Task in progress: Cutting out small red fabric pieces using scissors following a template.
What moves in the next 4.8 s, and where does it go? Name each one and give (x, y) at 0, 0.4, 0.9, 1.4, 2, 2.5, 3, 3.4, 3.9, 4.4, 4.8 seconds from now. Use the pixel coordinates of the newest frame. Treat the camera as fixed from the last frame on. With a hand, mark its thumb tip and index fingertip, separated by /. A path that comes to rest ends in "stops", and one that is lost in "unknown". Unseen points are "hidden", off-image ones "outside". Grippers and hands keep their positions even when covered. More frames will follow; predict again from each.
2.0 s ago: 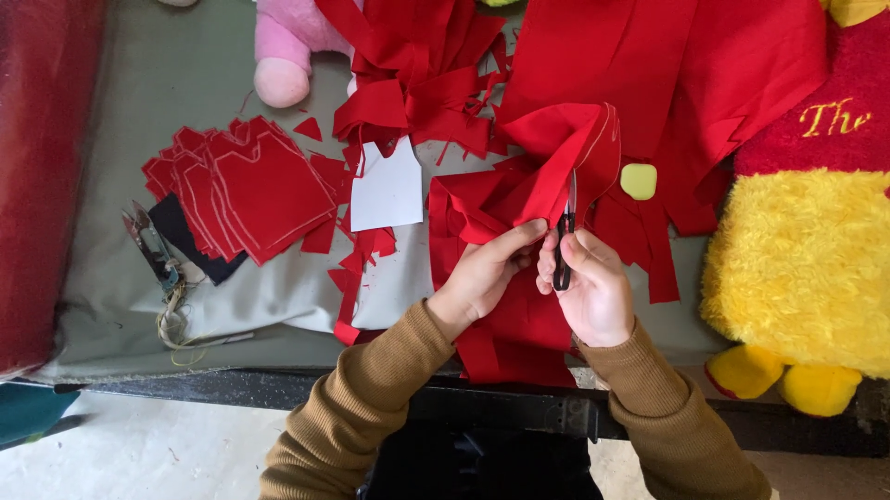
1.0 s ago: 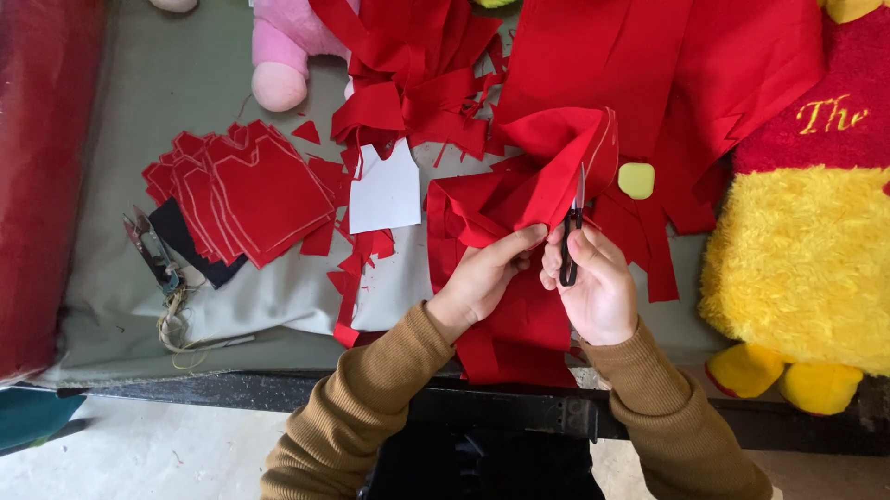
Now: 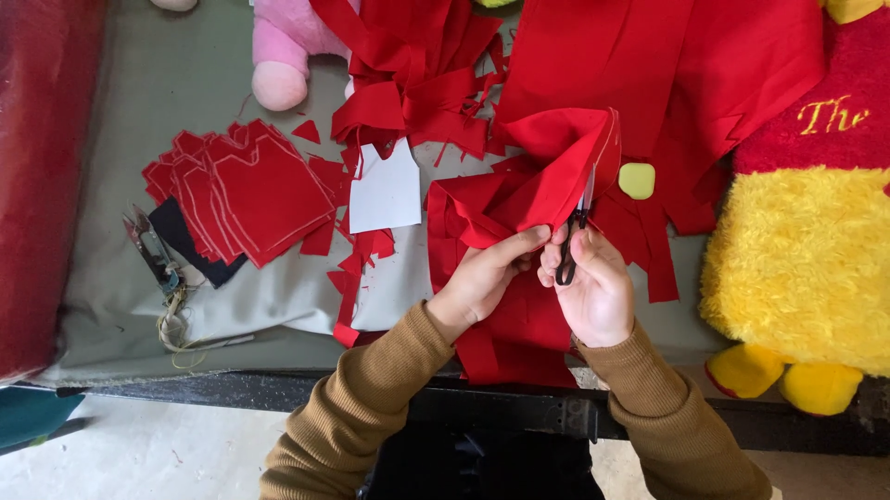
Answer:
left hand: (556, 232)/(539, 232) (551, 235)/(534, 233) (551, 234)/(533, 231) (550, 238)/(533, 236) (543, 220)/(536, 232) (549, 219)/(533, 242) (546, 224)/(529, 244) (550, 233)/(536, 248) (551, 234)/(537, 245) (548, 233)/(540, 251) (514, 238)/(498, 147)
right hand: (578, 235)/(557, 240) (592, 229)/(560, 234) (594, 231)/(561, 236) (576, 234)/(555, 238) (550, 242)/(547, 237) (553, 233)/(537, 237) (558, 237)/(538, 243) (573, 231)/(552, 236) (577, 232)/(554, 239) (569, 226)/(554, 233) (554, 230)/(553, 225)

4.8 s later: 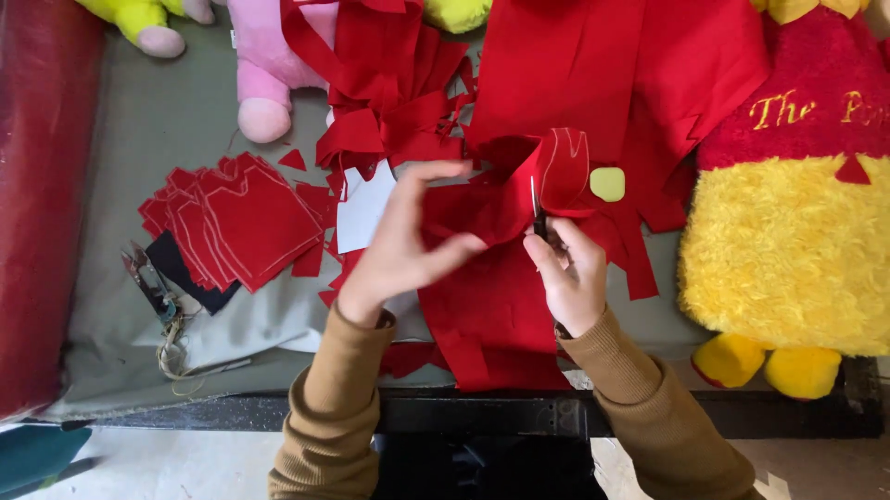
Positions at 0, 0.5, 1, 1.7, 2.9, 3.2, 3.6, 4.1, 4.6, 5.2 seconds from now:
black-handled thread snips: (540, 222) (543, 220) (527, 223) (522, 229) (525, 231) (526, 231) (528, 228) (530, 225) (531, 222) (540, 222)
chalk-outlined red fabric piece: (565, 169) (569, 163) (540, 174) (544, 189) (541, 193) (540, 192) (543, 195) (545, 197) (547, 199) (551, 207)
left hand: (483, 247)/(461, 163) (506, 245)/(518, 202) (497, 227)/(490, 224) (483, 224)/(497, 212) (493, 221)/(495, 223) (492, 226)/(497, 224) (492, 227)/(498, 228) (496, 234)/(503, 229) (498, 237)/(503, 232) (504, 242)/(505, 240)
right hand: (529, 237)/(528, 232) (533, 230)/(547, 212) (525, 240)/(531, 214) (525, 245)/(505, 244) (526, 247)/(510, 250) (527, 247)/(511, 251) (529, 244)/(521, 253) (531, 243)/(535, 258) (534, 241)/(541, 257) (546, 241)/(542, 251)

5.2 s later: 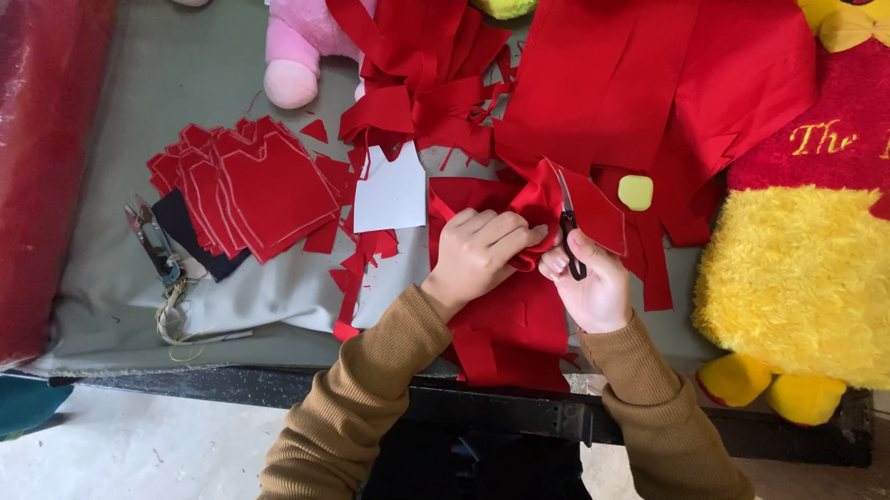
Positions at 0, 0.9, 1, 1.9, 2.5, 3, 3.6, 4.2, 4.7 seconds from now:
black-handled thread snips: (569, 222) (564, 226) (554, 230) (551, 229) (548, 227) (547, 227) (547, 226) (547, 226) (586, 226)
chalk-outlined red fabric piece: (590, 208) (592, 201) (583, 208) (574, 209) (574, 211) (572, 210) (574, 210) (574, 210) (546, 188)
left hand: (536, 238)/(537, 236) (518, 210)/(509, 182) (524, 210)/(504, 169) (524, 213)/(511, 231) (530, 220)/(506, 245) (530, 223)/(506, 244) (529, 229)/(506, 245) (531, 233)/(509, 247) (482, 215)/(463, 162)
right hand: (572, 242)/(568, 252) (558, 248)/(564, 245) (547, 245)/(555, 241) (560, 245)/(557, 260) (558, 243)/(539, 243) (559, 242)/(541, 245) (560, 242)/(545, 251) (560, 240)/(547, 250) (596, 245)/(568, 250)

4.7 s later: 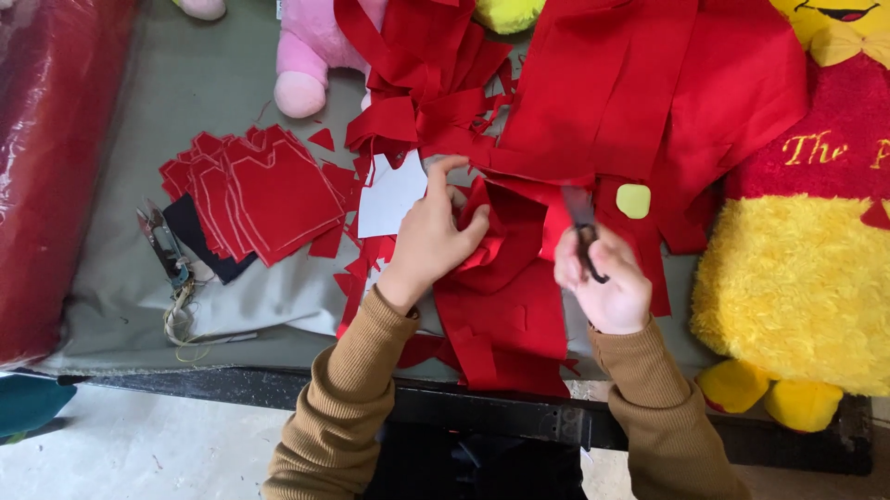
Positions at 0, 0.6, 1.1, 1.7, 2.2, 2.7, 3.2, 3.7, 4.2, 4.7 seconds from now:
black-handled thread snips: (584, 229) (695, 196) (660, 199) (668, 207) (670, 197) (657, 198) (641, 199) (594, 212) (576, 223) (571, 221)
chalk-outlined red fabric piece: (545, 192) (582, 209) (586, 259) (597, 271) (599, 264) (571, 264) (535, 225) (498, 196) (488, 191) (509, 202)
left hand: (483, 218)/(465, 167) (451, 192)/(487, 156) (574, 289)/(550, 224) (568, 272)/(521, 189) (578, 299)/(573, 239) (580, 292)/(576, 256) (554, 256)/(551, 232) (494, 220)/(491, 197) (493, 213)/(485, 187) (549, 243)/(526, 215)
right hand: (594, 248)/(567, 252) (694, 219)/(668, 218) (678, 223)/(638, 231) (684, 230)/(647, 230) (685, 218)/(650, 222) (667, 222)/(624, 216) (637, 218)/(617, 201) (581, 235)/(575, 207) (559, 246)/(557, 230) (551, 242)/(555, 226)

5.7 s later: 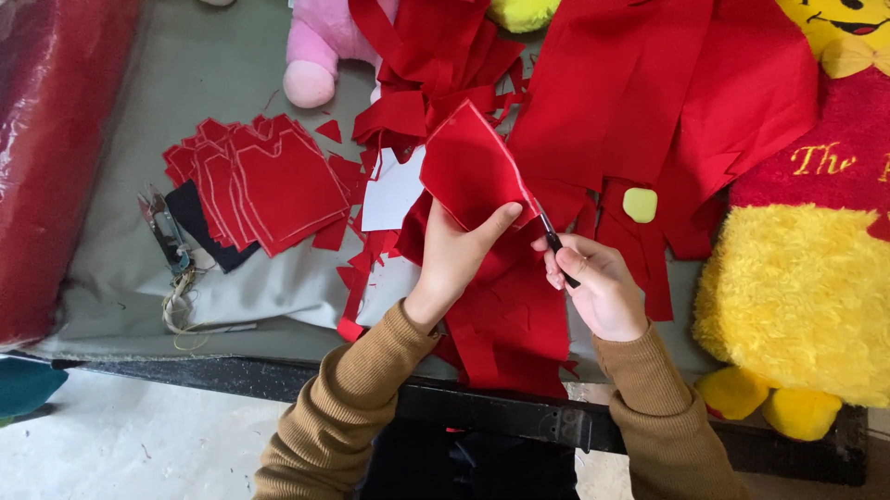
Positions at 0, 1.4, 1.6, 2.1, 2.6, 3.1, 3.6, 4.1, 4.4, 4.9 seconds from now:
chalk-outlined red fabric piece: (473, 167) (483, 172) (483, 172) (492, 174) stops
left hand: (522, 204)/(478, 171) (531, 212)/(492, 181) stops

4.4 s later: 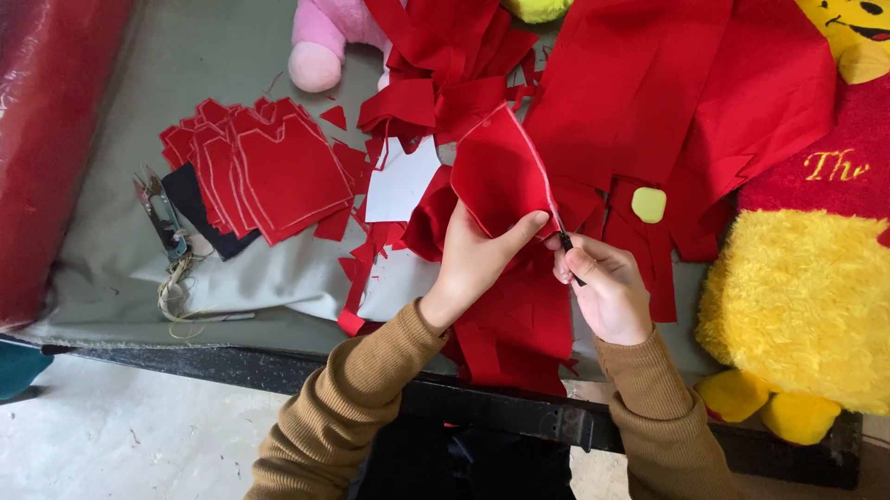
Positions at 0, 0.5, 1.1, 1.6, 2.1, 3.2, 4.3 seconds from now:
chalk-outlined red fabric piece: (501, 172) (501, 173) (512, 175) (515, 176) (506, 178) (506, 191) (499, 195)
left hand: (544, 213)/(509, 182) (545, 213)/(509, 181) (549, 218)/(512, 185) (551, 222)/(516, 187) (554, 220)/(530, 201) (559, 218)/(535, 204) (561, 221)/(540, 204)
right hand: (569, 254)/(554, 245) (572, 251)/(555, 245) (572, 255)/(558, 246) (570, 251)/(563, 265) (567, 253)/(562, 273) (572, 249)/(564, 271) (568, 250)/(556, 263)

